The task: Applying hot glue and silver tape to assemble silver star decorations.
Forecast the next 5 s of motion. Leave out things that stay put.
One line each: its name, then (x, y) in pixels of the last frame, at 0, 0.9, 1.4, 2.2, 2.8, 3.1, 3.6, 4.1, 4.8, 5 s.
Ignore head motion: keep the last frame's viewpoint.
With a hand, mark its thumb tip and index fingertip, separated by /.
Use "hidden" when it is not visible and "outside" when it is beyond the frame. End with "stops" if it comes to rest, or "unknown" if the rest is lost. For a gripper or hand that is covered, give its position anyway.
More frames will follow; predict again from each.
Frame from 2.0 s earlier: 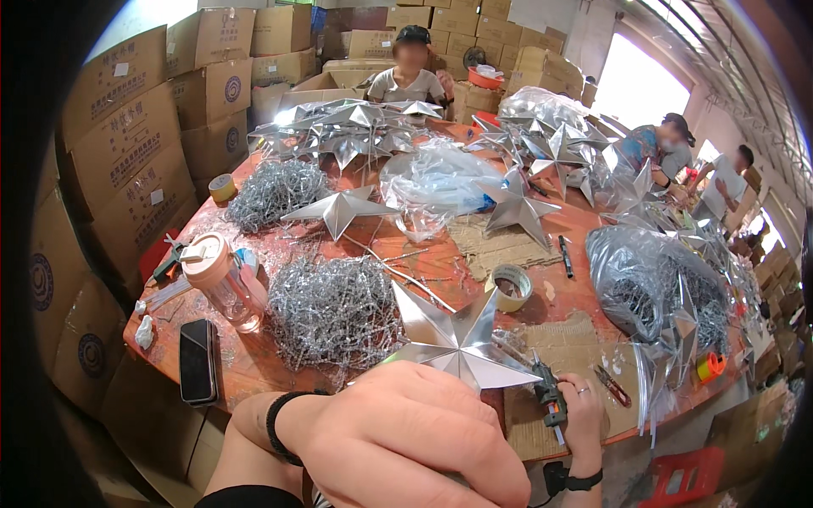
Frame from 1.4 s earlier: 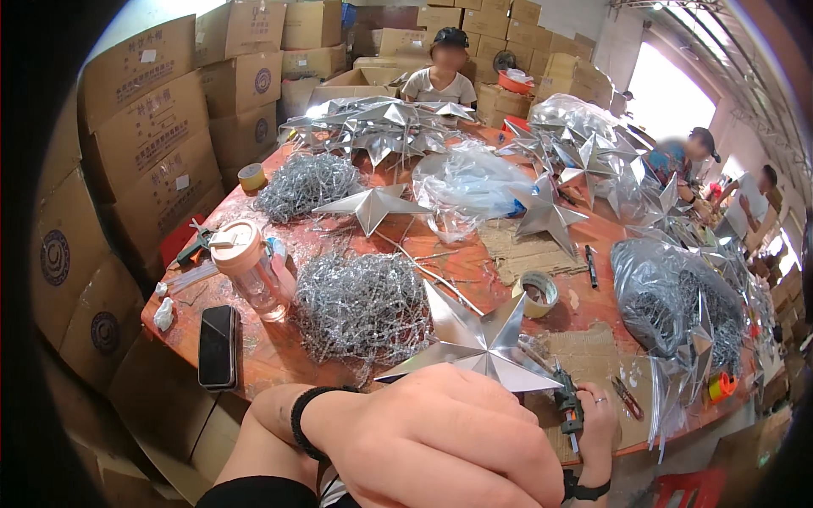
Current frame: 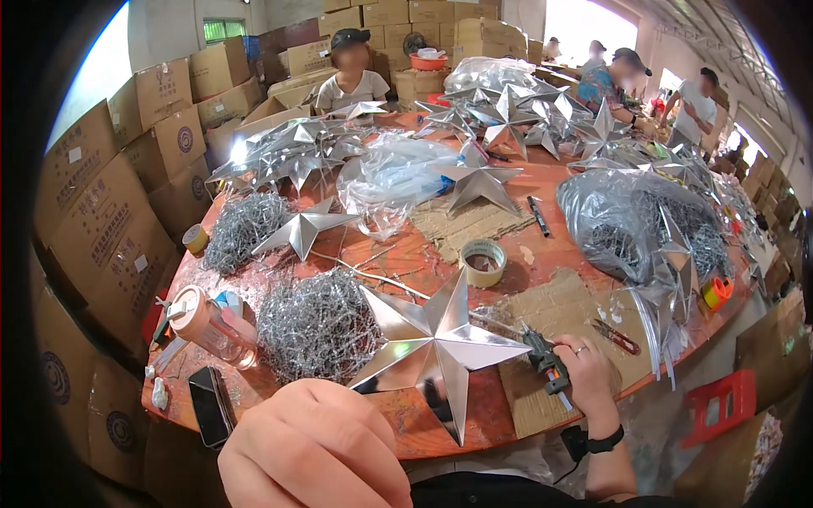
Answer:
right hand: (561, 369)/(559, 353) (573, 347)/(569, 337) (616, 385)/(612, 357) (501, 486)/(498, 480) (486, 470)/(487, 471) (548, 469)/(533, 471) (625, 361)/(620, 352) (591, 364)/(577, 334) stops

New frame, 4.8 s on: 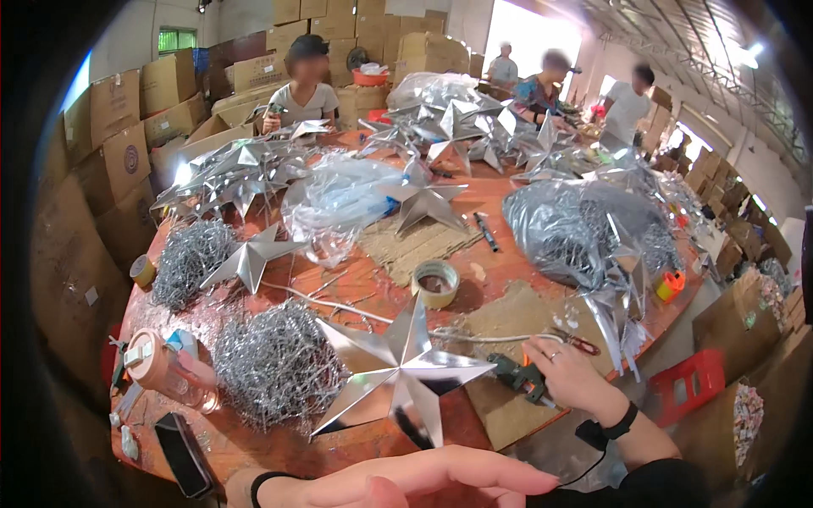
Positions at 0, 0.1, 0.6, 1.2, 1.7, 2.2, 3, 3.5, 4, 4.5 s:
dark green hot glue gun with orange trigger: (522, 377) (524, 378) (522, 377) (532, 360) stops
left hand: (341, 478)/(526, 473) (318, 444)/(539, 471) (322, 455)/(531, 469) (287, 436)/(498, 386) (282, 486)/(503, 397) outside/(455, 429) (460, 449)/(455, 431) (418, 374)/(405, 366) (431, 387)/(425, 376) (436, 401)/(452, 394)
right hand: (548, 373)/(531, 347) (551, 374)/(532, 347) (550, 374)/(532, 346) (547, 373)/(531, 344) (555, 375)/(539, 343) (508, 387)/(494, 351) (445, 469)/(418, 351) (424, 381)/(402, 320) (435, 379)/(440, 358) (437, 385)/(443, 367)

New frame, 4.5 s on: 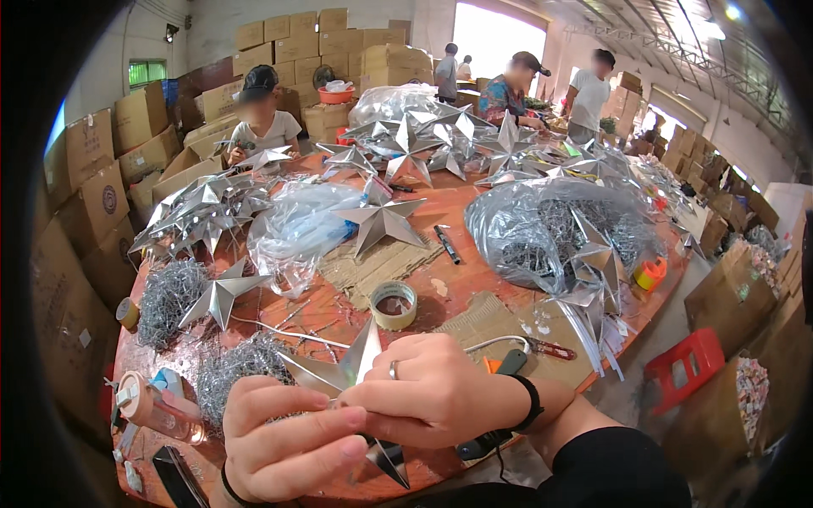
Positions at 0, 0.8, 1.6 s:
left hand: (360, 438)/(355, 437) (343, 458)/(331, 486) (339, 456)/(332, 478)
right hand: (359, 423)/(363, 406) (353, 443)/(359, 431) (345, 439)/(351, 430)

